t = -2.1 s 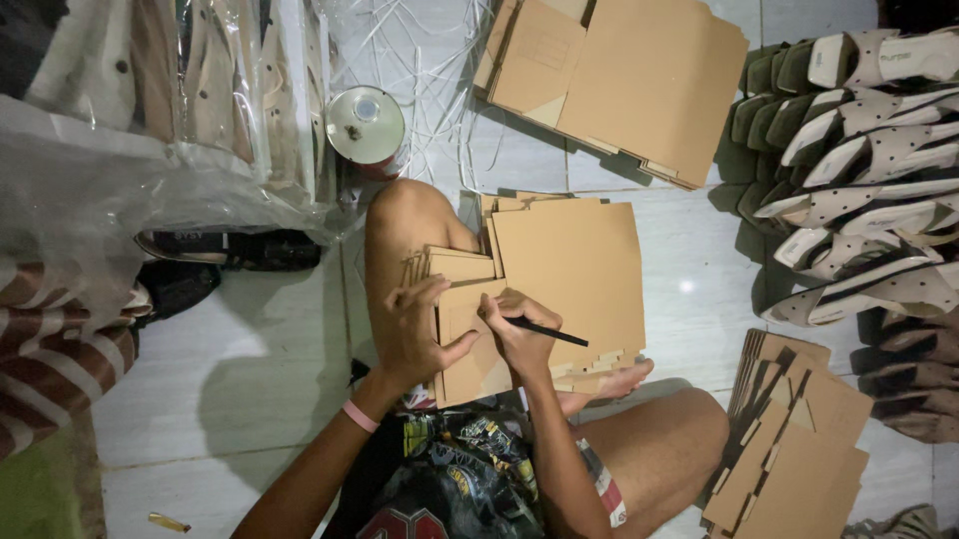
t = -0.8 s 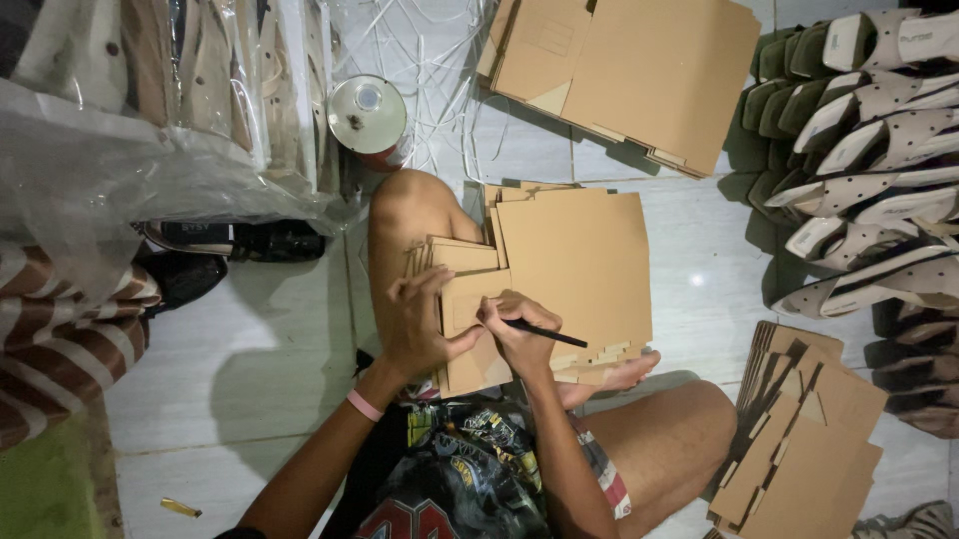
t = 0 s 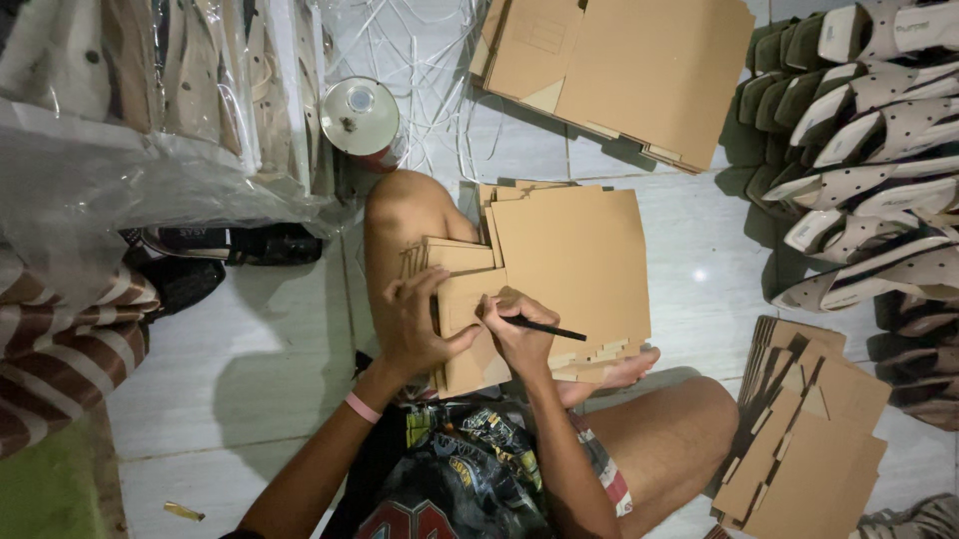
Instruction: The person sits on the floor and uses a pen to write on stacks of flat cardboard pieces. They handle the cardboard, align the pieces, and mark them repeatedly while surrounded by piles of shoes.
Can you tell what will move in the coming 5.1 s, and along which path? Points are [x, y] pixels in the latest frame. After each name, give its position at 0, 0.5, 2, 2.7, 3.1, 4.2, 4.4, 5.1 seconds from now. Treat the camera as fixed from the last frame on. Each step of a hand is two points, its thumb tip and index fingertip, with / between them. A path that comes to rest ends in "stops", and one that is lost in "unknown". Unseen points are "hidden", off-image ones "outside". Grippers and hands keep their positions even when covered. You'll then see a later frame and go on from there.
black pen: [544, 328] [547, 325] [567, 347] [542, 324] [532, 328] [535, 322] [552, 323] [541, 329]
flat brown cardboard piece: [560, 281] [563, 282] [577, 278] [605, 276] stops
flat brown cardboard piece: hidden hidden [453, 330] [505, 289] [503, 289] [499, 283] stops
left hand: [474, 329]/[443, 272] [474, 328]/[443, 271] [474, 331]/[441, 254] [477, 348]/[444, 276] [476, 346]/[443, 283] stops
right hand: [486, 301]/[497, 317] [488, 297]/[498, 312] [498, 336]/[511, 351] [488, 304]/[497, 319] [475, 299]/[486, 312] [480, 297]/[489, 308] [494, 294]/[501, 311] [479, 306]/[492, 321]

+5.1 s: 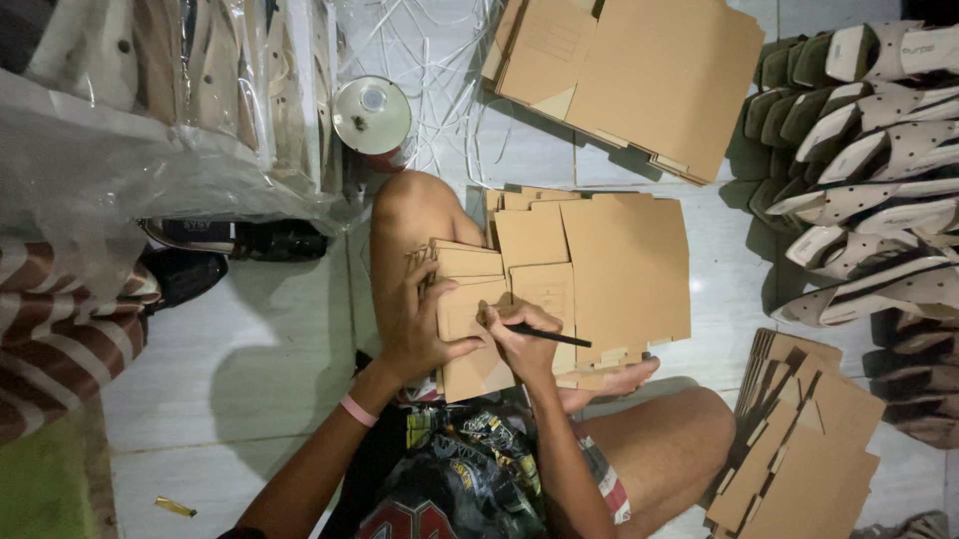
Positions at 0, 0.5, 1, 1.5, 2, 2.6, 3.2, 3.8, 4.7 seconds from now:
black pen: [548, 335] [540, 334] [542, 329] [542, 327] [547, 328] [580, 352] [569, 348] [539, 324] [542, 319]
flat brown cardboard piece: [506, 287] [505, 286] [505, 285] [505, 283] [507, 286] [519, 291] [565, 276] stops
left hand: [481, 343]/[451, 284] [480, 343]/[451, 283] [479, 343]/[451, 281] [482, 341]/[452, 281] [475, 345]/[454, 280] [462, 333]/[452, 283] [472, 321]/[446, 271] [477, 347]/[448, 273] [476, 344]/[448, 272]
right hand: [487, 309]/[499, 325] [486, 309]/[499, 322] [485, 308]/[498, 324] [487, 307]/[502, 320] [493, 306]/[504, 319] [517, 327]/[529, 346] [510, 319]/[519, 336] [488, 292]/[494, 304] [491, 290]/[496, 303]

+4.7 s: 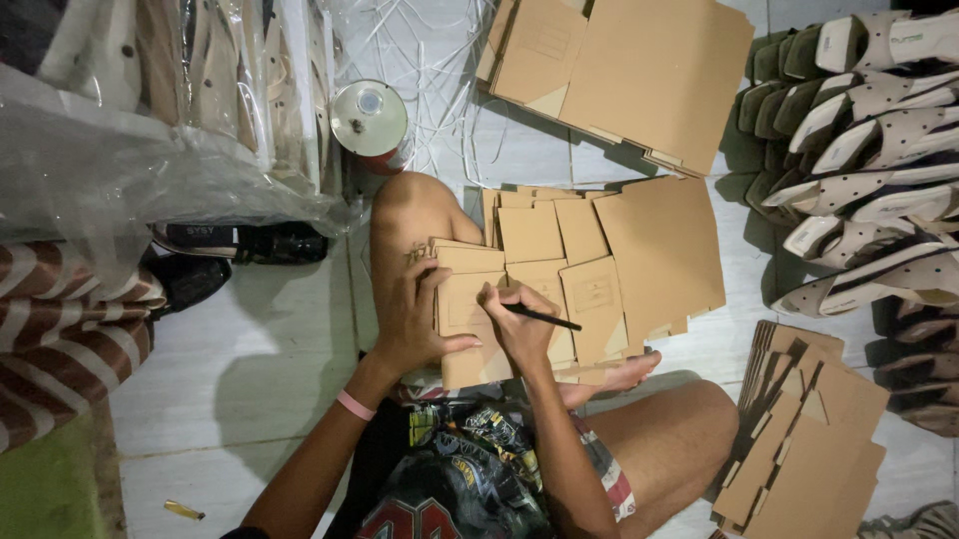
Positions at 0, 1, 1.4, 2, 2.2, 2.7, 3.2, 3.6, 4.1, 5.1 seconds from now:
black pen: [541, 316] [546, 323] [538, 322] [541, 323] [542, 321] [547, 321] [546, 321] [572, 338] [673, 305] [682, 346]
flat brown cardboard piece: [647, 268] [647, 268] [647, 268] [647, 268] [647, 268] [647, 268] [647, 268] [647, 268] [651, 271] [598, 285]
left hand: [476, 342]/[446, 272] [476, 341]/[445, 270] [476, 340]/[444, 269] [476, 340]/[445, 272] [474, 340]/[445, 270] [476, 342]/[445, 270] [438, 318]/[449, 271] [436, 320]/[448, 275] [460, 328]/[446, 281] [477, 266]/[449, 223]
right hand: [489, 289]/[495, 301] [489, 297]/[498, 312] [483, 297]/[493, 311] [487, 297]/[499, 314] [487, 296]/[496, 314] [491, 298]/[497, 313] [491, 296]/[503, 314] [515, 306]/[525, 325] [677, 291]/[694, 275] [673, 313]/[675, 310]

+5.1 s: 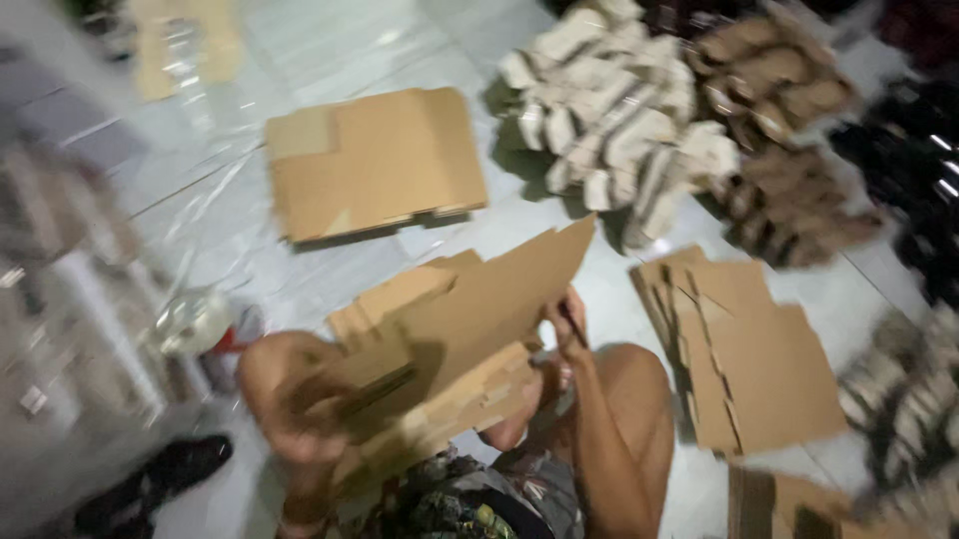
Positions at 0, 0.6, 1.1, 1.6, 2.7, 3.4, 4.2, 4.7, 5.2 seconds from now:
black pen: [571, 322] [731, 411] [793, 447] [518, 357] [469, 374] [441, 395] stops
flat brown cardboard piece: [472, 319] [624, 328] [775, 379] [725, 347] stops
flat brown cardboard piece: [427, 397] [470, 364] [467, 363] [455, 349] [439, 365] stops
left hand: [336, 373]/[291, 356] [491, 396]/[477, 355] [603, 356]/[606, 369] [420, 412]/[384, 382] [343, 424]/[317, 400] [393, 426]/[346, 404] [398, 423]/[349, 405] [383, 426]/[336, 415] [403, 433]/[337, 417]
right hand: [546, 302]/[549, 299] [717, 381]/[715, 377] [819, 445]/[840, 449] [477, 347]/[473, 344] [408, 381]/[423, 386] [382, 399]/[402, 407] [384, 397]/[398, 404] [385, 399]/[398, 406] [392, 395]/[404, 402]

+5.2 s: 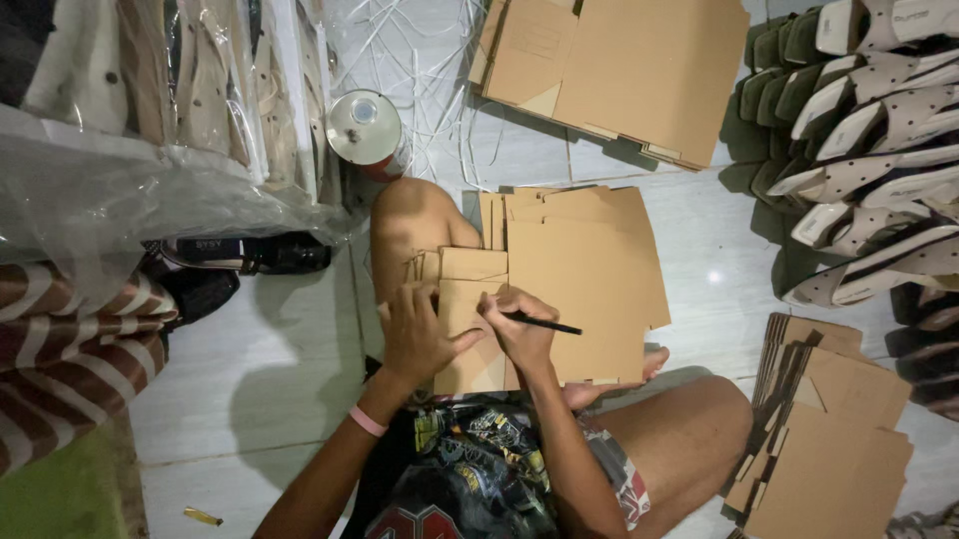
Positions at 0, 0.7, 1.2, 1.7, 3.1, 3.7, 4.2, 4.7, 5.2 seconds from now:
black pen: [542, 323] [566, 333] [557, 325] [553, 322] [555, 315] [556, 313] [554, 311] [661, 339] [582, 306]
flat brown cardboard piece: [560, 304] [568, 290] [577, 269] [577, 269] [577, 268] [577, 267] [574, 264] [626, 262] [654, 261]
left hand: [483, 337]/[434, 286] [450, 306]/[445, 305] [462, 302]/[450, 308] [474, 303]/[449, 310] [471, 300]/[448, 305] [471, 299]/[449, 306] [469, 298]/[448, 306] [544, 309]/[520, 258] [508, 338]/[488, 273]
right hand: [493, 298]/[499, 310] [507, 303]/[517, 321] [500, 295]/[511, 313] [498, 297]/[513, 316] [501, 292]/[513, 308] [504, 292]/[512, 307] [501, 288]/[514, 307] [633, 305]/[638, 323] [533, 288]/[542, 307]

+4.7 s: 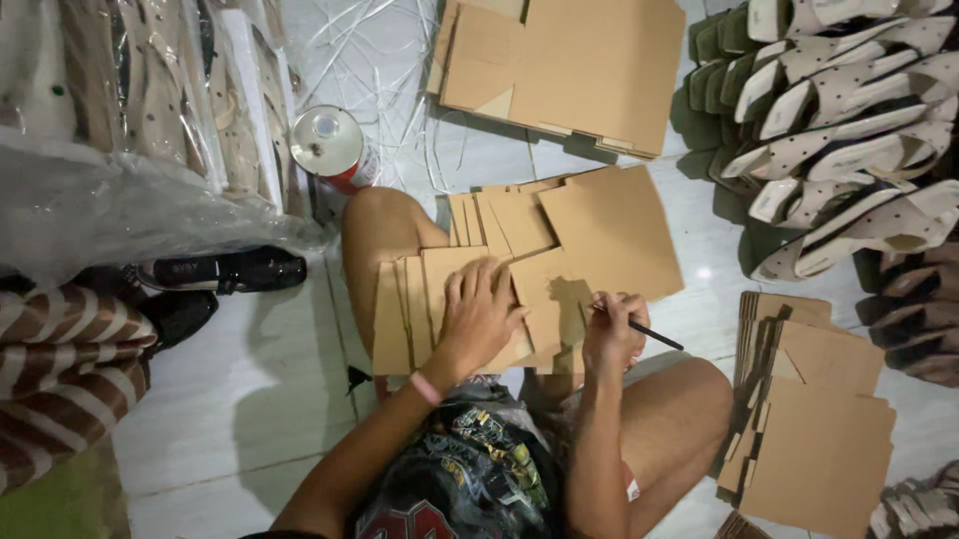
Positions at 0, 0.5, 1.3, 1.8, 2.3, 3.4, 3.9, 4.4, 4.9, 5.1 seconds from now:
black pen: [641, 328] [562, 302] [545, 309] [541, 308] [541, 307] [538, 318] [541, 311] stops
flat brown cardboard piece: [596, 255] [623, 250] stops
left hand: [524, 307]/[497, 261] [492, 339]/[467, 276] [463, 297]/[472, 275] [468, 291]/[469, 272] stops
right hand: [611, 298]/[618, 315] [514, 289]/[524, 306] [488, 294]/[500, 310] [488, 289]/[500, 303] [491, 288]/[503, 304] stops

